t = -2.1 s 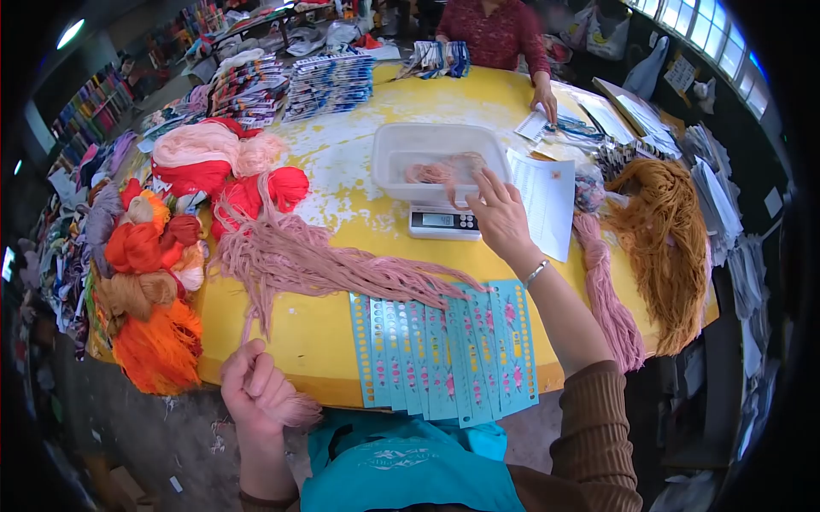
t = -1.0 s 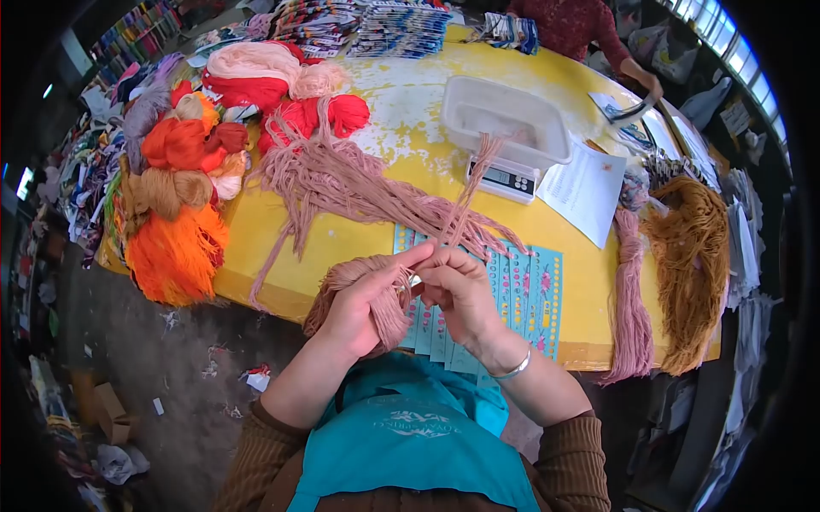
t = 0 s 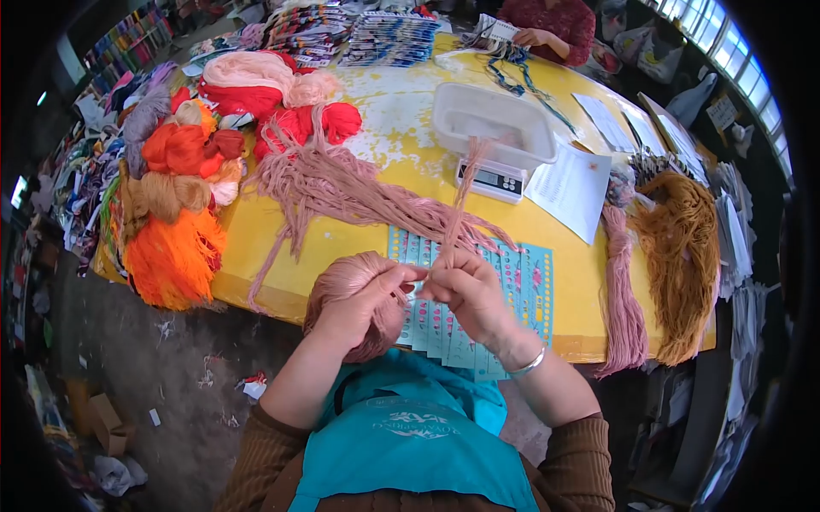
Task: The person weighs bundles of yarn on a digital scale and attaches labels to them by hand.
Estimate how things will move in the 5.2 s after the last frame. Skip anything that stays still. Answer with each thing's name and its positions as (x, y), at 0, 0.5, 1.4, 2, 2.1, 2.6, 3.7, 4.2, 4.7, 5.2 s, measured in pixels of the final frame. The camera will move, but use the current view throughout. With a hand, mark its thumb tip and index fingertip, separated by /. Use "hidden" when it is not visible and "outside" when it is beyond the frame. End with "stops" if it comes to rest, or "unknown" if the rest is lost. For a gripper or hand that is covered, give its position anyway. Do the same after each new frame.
large dusty-pink yarn skein: (351, 289) (234, 322) (433, 264) (438, 261) (438, 261) (447, 263) (442, 268) (418, 263) (438, 262) (446, 272)
thin pink yarn bundle: (464, 192) (619, 195) (585, 272) (578, 273) stops
turquoise perforated label card: (487, 351) (487, 351) (487, 351) (487, 351) (487, 351) (524, 297) (520, 306) (512, 311) stops
left hand: (398, 274)/(413, 273) (149, 278)/(159, 245) (499, 262)/(504, 250) (495, 256)/(493, 265) (495, 255)/(493, 263) (503, 264)/(502, 262) (495, 263)/(497, 267) (463, 255)/(457, 265) (492, 257)/(490, 275) (497, 267)/(492, 269)
right hand: (433, 278)/(433, 283) (718, 225)/(715, 229) (511, 271)/(509, 274) (504, 263)/(504, 256) (508, 258)/(507, 254) (509, 257)/(506, 256) (504, 265)/(505, 262) (497, 267)/(500, 262) (490, 262)/(500, 260) (495, 259)/(498, 252)

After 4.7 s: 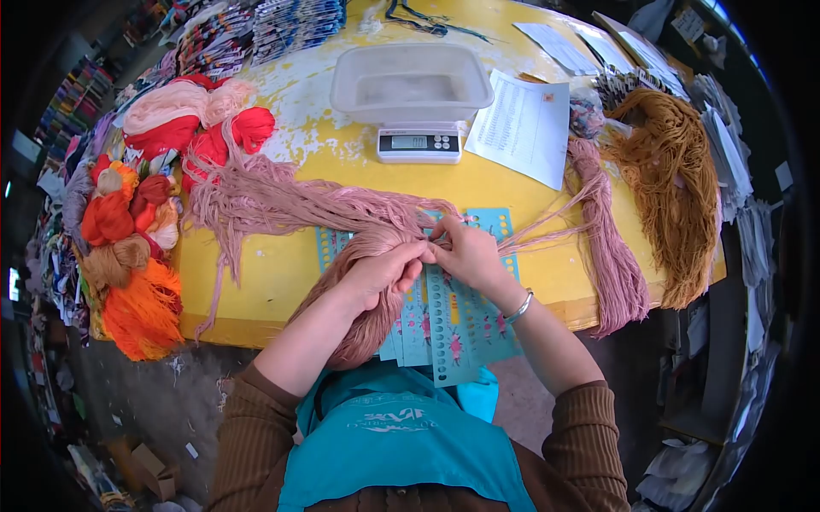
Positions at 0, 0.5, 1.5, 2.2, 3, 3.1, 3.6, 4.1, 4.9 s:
large dusty-pink yarn skein: (359, 262) (378, 267) (319, 273) (270, 288) (212, 269) (212, 268) (203, 310) (196, 321) (183, 373)
thin pink yarn bundle: (532, 234) (536, 234) (397, 250) (353, 252) (310, 212) hidden hidden hidden hidden
thin pink yarn bundle: hidden hidden hidden hidden hidden hidden hidden (249, 274) (208, 290)
left hand: (422, 241)/(425, 262) (437, 247)/(433, 250) (361, 257)/(355, 249) (299, 243)/(296, 243) (171, 178)/(196, 161) (171, 192)/(214, 169) (216, 293)/(251, 255) (223, 312)/(225, 256) (122, 379)/(127, 390)
right hand: (426, 245)/(441, 236) (428, 241)/(438, 227) (435, 253)/(434, 244) (429, 259)/(436, 243) (414, 240)/(421, 223) (371, 248)/(374, 229) (267, 282)/(268, 281) (244, 302)/(247, 302) (114, 271)/(124, 278)

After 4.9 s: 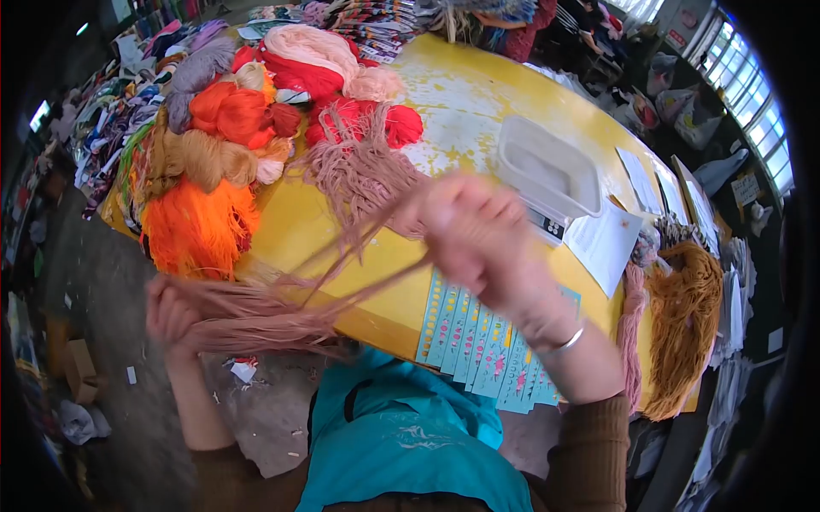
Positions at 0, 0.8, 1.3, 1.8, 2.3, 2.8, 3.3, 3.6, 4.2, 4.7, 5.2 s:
large dusty-pink yarn skein: (243, 320) (252, 355) (256, 368) (299, 344) (360, 348) (394, 346) (438, 285) (448, 303) (441, 314) stops
thin pink yarn bundle: (365, 256) (506, 185) (549, 164) (550, 170) (550, 170) (550, 170) (526, 225) (510, 246) stops

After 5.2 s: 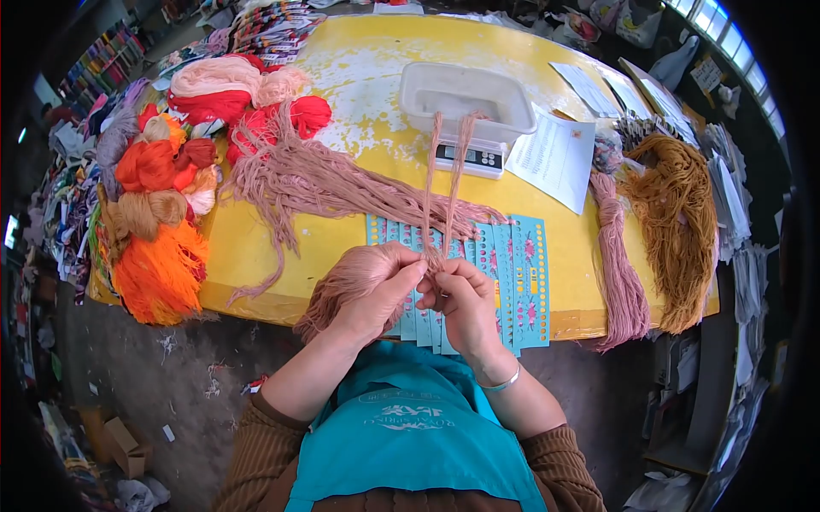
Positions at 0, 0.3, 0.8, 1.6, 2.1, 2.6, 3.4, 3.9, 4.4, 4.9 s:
large dusty-pink yarn skein: (348, 278) (353, 283) (347, 282) (213, 329) (146, 342) (354, 248) (438, 236) (434, 243) (441, 244) (442, 242)
thin pink yarn bundle: (443, 189) (443, 189) (442, 190) (579, 196) (653, 248) (594, 269) (574, 275) stops
turquoise perforated label card: (505, 279) (505, 279) (505, 279) (505, 279) (505, 279) (505, 279) (505, 279) (511, 291) stops
left hand: (423, 267)/(427, 267) (425, 272)/(426, 269) (414, 263)/(424, 260) (128, 289)/(127, 285) (69, 313)/(66, 290) (344, 185)/(371, 152) (496, 225)/(492, 237) (495, 232)/(491, 232) (495, 238)/(496, 233) (499, 235)/(501, 239)
right hand: (441, 271)/(433, 275) (439, 268)/(433, 274) (465, 251)/(457, 256) (700, 155)/(697, 151) (768, 178)/(762, 172) (545, 225)/(539, 222) (502, 238)/(504, 236) (511, 231)/(510, 229) (509, 236)/(511, 232) (506, 238)/(507, 235)

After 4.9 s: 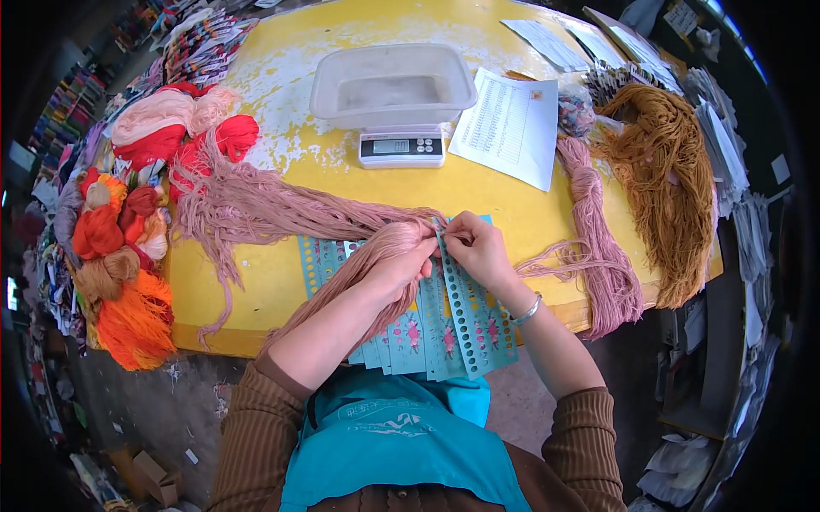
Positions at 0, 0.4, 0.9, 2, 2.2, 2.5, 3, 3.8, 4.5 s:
large dusty-pink yarn skein: (374, 256) (353, 266) (355, 260) (284, 309) (278, 322) (301, 272) (319, 266) (204, 279) (159, 330)
thin pink yarn bundle: (548, 261) (543, 258) (540, 257) (334, 238) (338, 251) (383, 249) (405, 249) (315, 178) (306, 178)
turquoise perforated label card: (469, 302) (464, 303) (464, 304) (467, 307) (467, 306) (466, 308) (468, 309) (454, 306) (453, 295)
left hand: (439, 238)/(444, 241) (405, 245)/(403, 249) (410, 240)/(413, 248) (216, 234)/(215, 241) (231, 241)/(239, 242) (348, 259)/(342, 247) (368, 253)/(363, 247) (161, 179)/(165, 175) (157, 314)/(204, 264)
right hand: (450, 240)/(451, 235) (442, 246)/(444, 237) (427, 246)/(442, 239) (421, 236)/(438, 233) (430, 251)/(438, 237) (431, 252)/(431, 242) (445, 238)/(444, 236) (436, 241)/(445, 225) (186, 328)/(188, 318)

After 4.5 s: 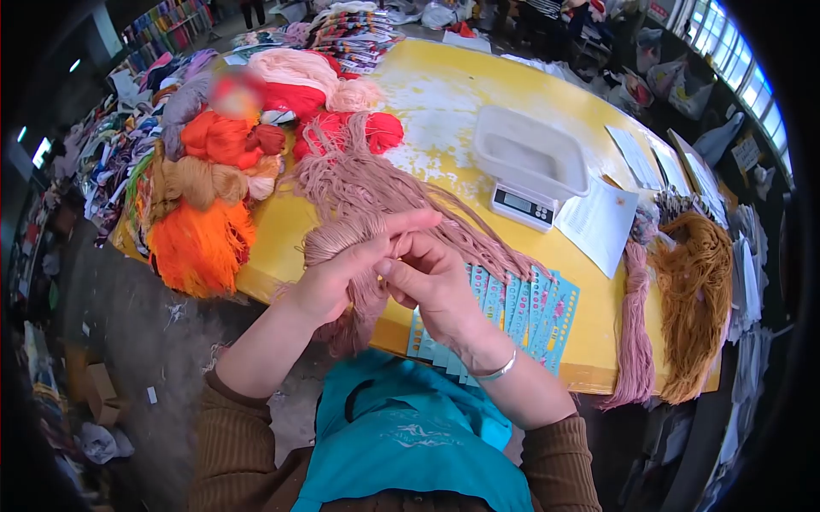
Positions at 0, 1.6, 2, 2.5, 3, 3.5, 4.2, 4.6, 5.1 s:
large dusty-pink yarn skein: (346, 256) (287, 333) (242, 334) (239, 371) (238, 401) (274, 341) (335, 317) (364, 317) (329, 298)
thin pink yarn bundle: hidden (330, 281) (384, 121) (488, 126) (538, 133) (536, 162) (536, 162) (536, 162) (659, 226)
left hand: (383, 238)/(427, 222) (262, 286)/(280, 286) (147, 356)/(150, 364) unknown
right hand: (382, 267)/(383, 259) (307, 253)/(308, 265) outside/(433, 2) unknown

